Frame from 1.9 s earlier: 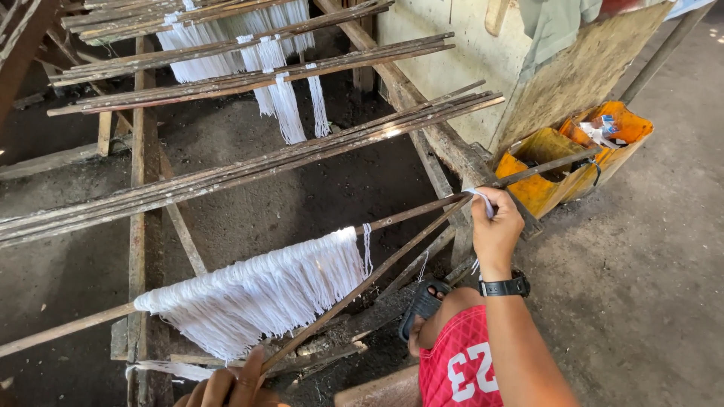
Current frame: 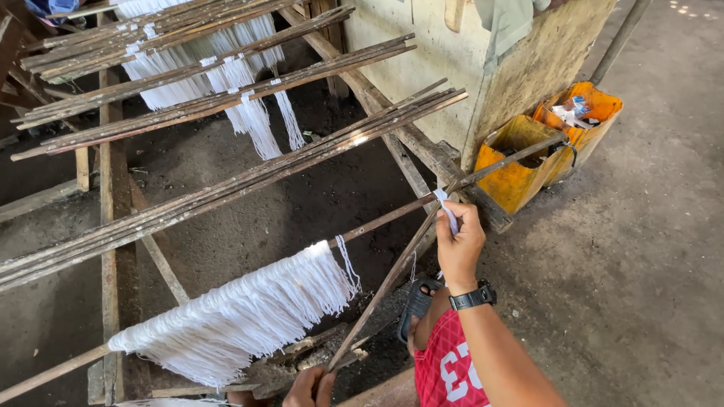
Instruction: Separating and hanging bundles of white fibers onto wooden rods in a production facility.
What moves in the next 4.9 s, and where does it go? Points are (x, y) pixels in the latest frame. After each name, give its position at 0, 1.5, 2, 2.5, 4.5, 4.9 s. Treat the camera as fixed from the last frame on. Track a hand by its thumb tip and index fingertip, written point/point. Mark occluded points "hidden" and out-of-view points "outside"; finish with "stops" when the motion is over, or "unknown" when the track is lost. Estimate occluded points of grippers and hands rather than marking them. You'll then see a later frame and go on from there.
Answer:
thin wooden rod: (385, 288) (551, 279) (635, 276) (554, 223) (264, 86) hidden
white fiber bundle: (448, 215) (615, 225) (633, 242) (487, 253) (264, 128) (264, 128)
right hand: (444, 214)/(445, 207) outside outside (551, 276)/(526, 276) (372, 340)/(371, 328) (385, 326)/(378, 322)

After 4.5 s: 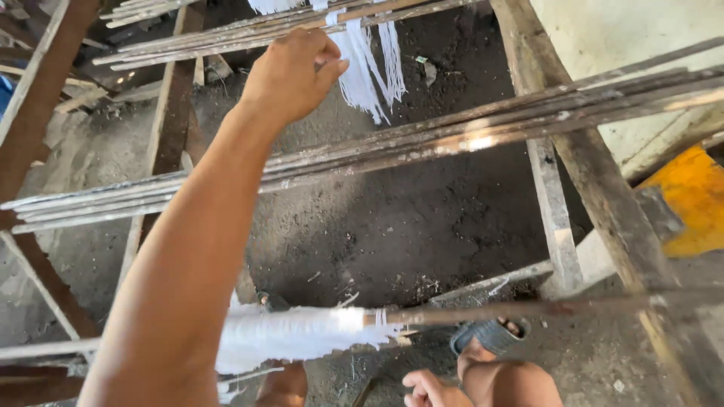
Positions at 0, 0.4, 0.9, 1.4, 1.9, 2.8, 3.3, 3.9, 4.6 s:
small bunch of white strands: (382, 323) (382, 323) (382, 323) (424, 365) outside outside outside outside outside
left hand: (341, 62)/(332, 60) (288, 329)/(275, 284) (305, 377)/(270, 355) (296, 391)/(265, 365) outside outside outside outside outside
right hand: (401, 406)/(406, 382) outside/(411, 406) (421, 405)/(433, 372) (447, 354)/(446, 349) outside/(459, 393) (489, 406)/(500, 392) outside outside outside

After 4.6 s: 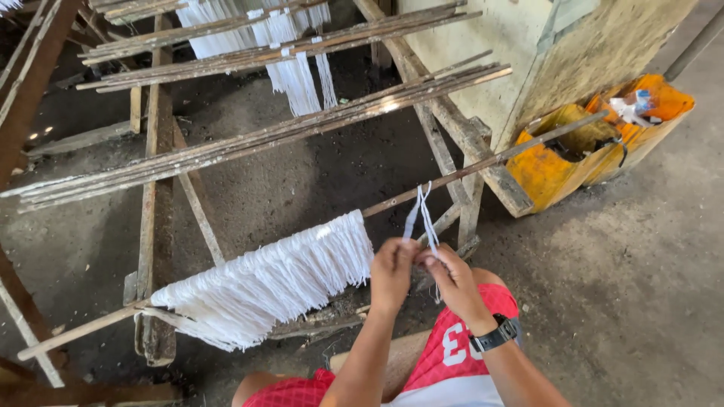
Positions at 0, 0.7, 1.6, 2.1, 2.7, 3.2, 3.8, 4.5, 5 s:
small bunch of white strands: (421, 224) (419, 199) stops
small bunch of white strands: hidden hidden (360, 237) (383, 225) (402, 235) (395, 249) stops
left hand: (408, 243)/(418, 245) (423, 302)/(423, 308) (382, 311)/(388, 302) (362, 250)/(355, 230) (374, 275)/(381, 268) (393, 234)/(392, 225) (386, 245)/(394, 247) (379, 239)/(389, 238) (381, 243)/(388, 243)
right hand: (422, 258)/(413, 261) (448, 249)/(442, 237) (357, 232)/(356, 226) (401, 222)/(394, 216) (395, 223)/(382, 222) (400, 232)/(396, 227) (402, 236)/(404, 236) (390, 227)/(393, 230) (396, 230)/(397, 231)

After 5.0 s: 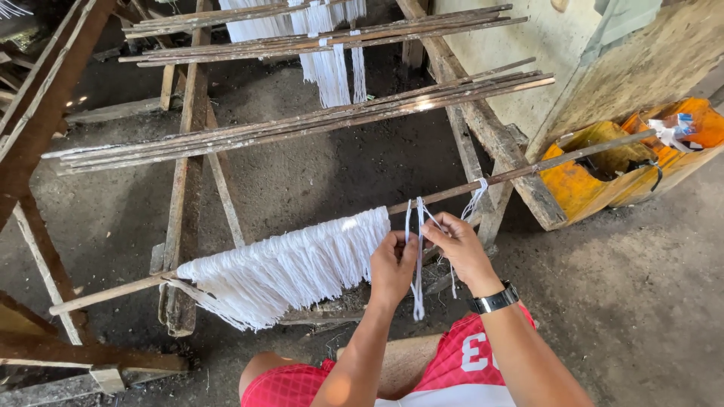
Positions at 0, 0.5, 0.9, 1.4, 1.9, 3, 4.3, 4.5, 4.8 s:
small bunch of white strands: (419, 249) (415, 249) (415, 243) (419, 242) (421, 242) (417, 236) (425, 238) (423, 232) (401, 252)
left hand: (409, 242)/(415, 243) (406, 243)/(414, 244) (405, 239)/(407, 236) (417, 247)/(416, 247) (418, 265)/(417, 263) (420, 241)/(413, 236) (416, 230)/(418, 231) (408, 229)/(414, 233) (399, 237)/(408, 239)
right hand: (424, 230)/(425, 232) (421, 238)/(422, 240) (435, 233)/(434, 236) (427, 240)/(431, 238) (423, 264)/(424, 264) (433, 242)/(429, 243) (446, 213)/(435, 215) (455, 211)/(449, 211) (477, 215)/(470, 212)

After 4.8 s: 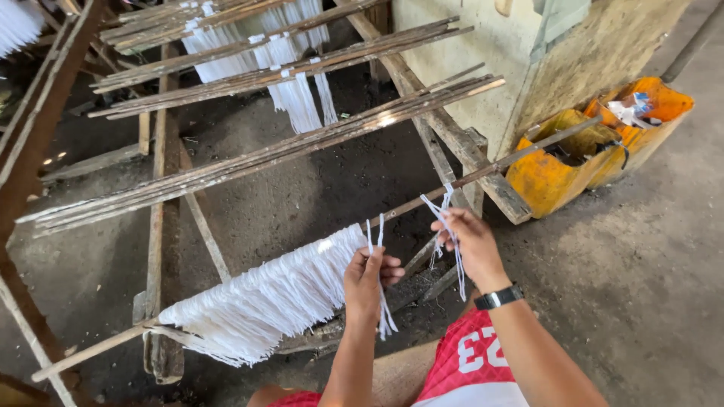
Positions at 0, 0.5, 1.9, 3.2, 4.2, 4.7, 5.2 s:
small bunch of white strands: (380, 266) (381, 263) (388, 272) (388, 271) (392, 265) (404, 253) (398, 255)
left hand: (376, 251)/(384, 252) (379, 259)/(387, 263) (390, 299)/(394, 303) (376, 308)/(380, 306) (387, 304)/(392, 293) (361, 267)/(370, 273) (368, 276)/(380, 274)
right hand: (447, 219)/(441, 217) (412, 332)/(404, 330) (380, 286)/(378, 280) (389, 307)/(382, 291) (392, 305)/(388, 302) (417, 282)/(412, 271) (399, 285)/(397, 285)

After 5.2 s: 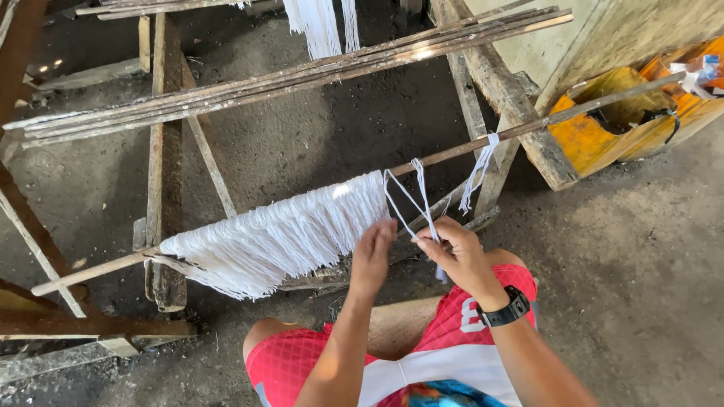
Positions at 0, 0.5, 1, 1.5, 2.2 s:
small bunch of white strands: (421, 209) (469, 197) (450, 195) (465, 198) (444, 211)
left hand: (384, 227)/(396, 226) (396, 215)/(419, 232) (434, 260)/(427, 269) (395, 257)/(396, 255) (431, 211)/(430, 198)
right hand: (418, 242)/(415, 241) (484, 209)/(467, 210) (431, 222)/(424, 221) (462, 209)/(449, 214) (461, 225)/(433, 231)

